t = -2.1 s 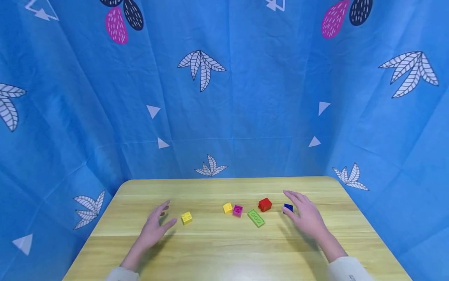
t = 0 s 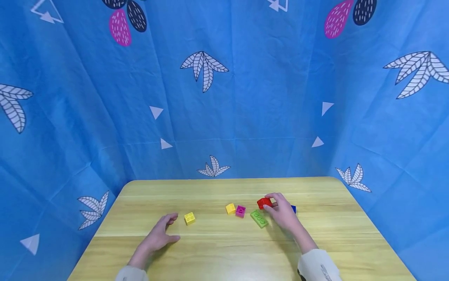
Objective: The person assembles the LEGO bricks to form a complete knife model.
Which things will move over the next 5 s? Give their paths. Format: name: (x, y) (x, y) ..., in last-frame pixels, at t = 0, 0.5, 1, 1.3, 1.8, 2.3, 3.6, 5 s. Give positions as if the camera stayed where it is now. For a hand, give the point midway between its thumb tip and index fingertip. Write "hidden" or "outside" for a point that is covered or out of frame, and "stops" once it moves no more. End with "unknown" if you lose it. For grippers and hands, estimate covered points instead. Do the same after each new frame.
red LEGO brick: (265, 203) (263, 206) (257, 215) (252, 222) (247, 234) (242, 245) (238, 255) (237, 256)
right hand: (266, 201) (263, 203) (258, 212) (254, 218) (249, 230) (244, 242) (240, 253) (264, 213)

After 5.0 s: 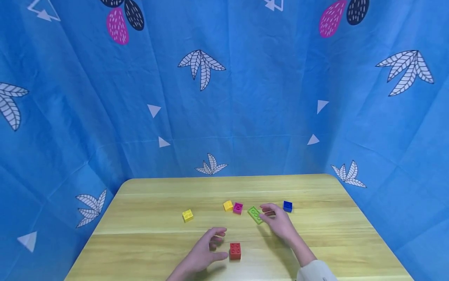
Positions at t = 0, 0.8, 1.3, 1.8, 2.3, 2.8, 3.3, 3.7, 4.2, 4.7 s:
left hand: (229, 240) (238, 249) stops

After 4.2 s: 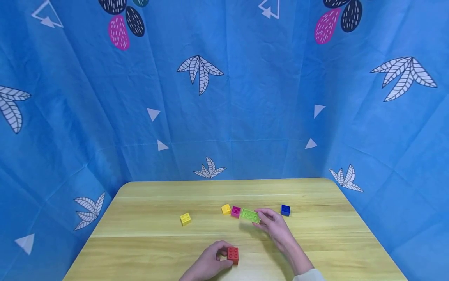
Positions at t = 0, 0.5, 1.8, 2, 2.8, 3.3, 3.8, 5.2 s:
flat lime green LEGO plate: (250, 215) (249, 214) (240, 228) (236, 236) (233, 249) stops
left hand: (235, 255) (236, 255) (229, 240) (228, 236) (231, 248) (232, 250) stops
right hand: (258, 212) (256, 214) (247, 228) (244, 236) (239, 247) (239, 249) (238, 249) (240, 253)

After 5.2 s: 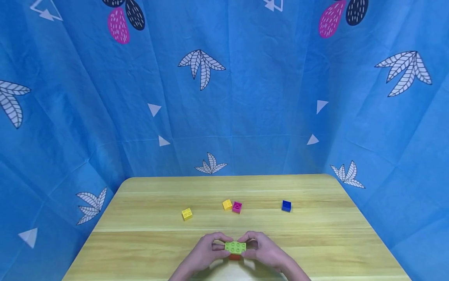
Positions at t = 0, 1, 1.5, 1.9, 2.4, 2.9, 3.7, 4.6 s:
red LEGO brick: (235, 255) (234, 250) (234, 246) (234, 242) stops
flat lime green LEGO plate: (236, 247) (235, 242) (234, 238) (234, 234) stops
left hand: (233, 247) (232, 242) (232, 238) (232, 235) (234, 232) (233, 231) (233, 231) (220, 215)
right hand: (241, 248) (240, 242) (239, 238) (238, 235) stops

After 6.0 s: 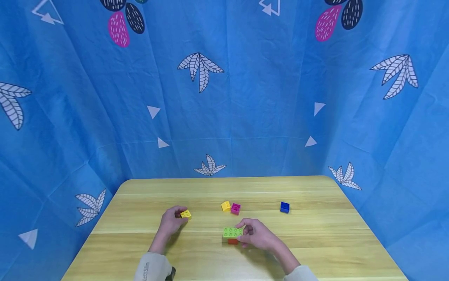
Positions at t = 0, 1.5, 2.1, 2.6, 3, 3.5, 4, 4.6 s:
yellow square LEGO brick: (185, 215) (216, 220) (226, 226) (230, 228) stops
left hand: (189, 213) (220, 218) (231, 224) (234, 226) stops

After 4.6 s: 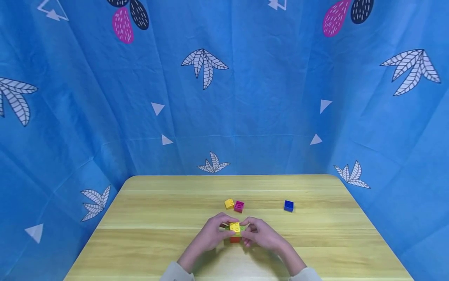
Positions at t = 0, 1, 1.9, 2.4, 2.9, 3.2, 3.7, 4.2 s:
right hand: (241, 229) (242, 229) (245, 230) (244, 230) (244, 231) (245, 231) (247, 227) (283, 191)

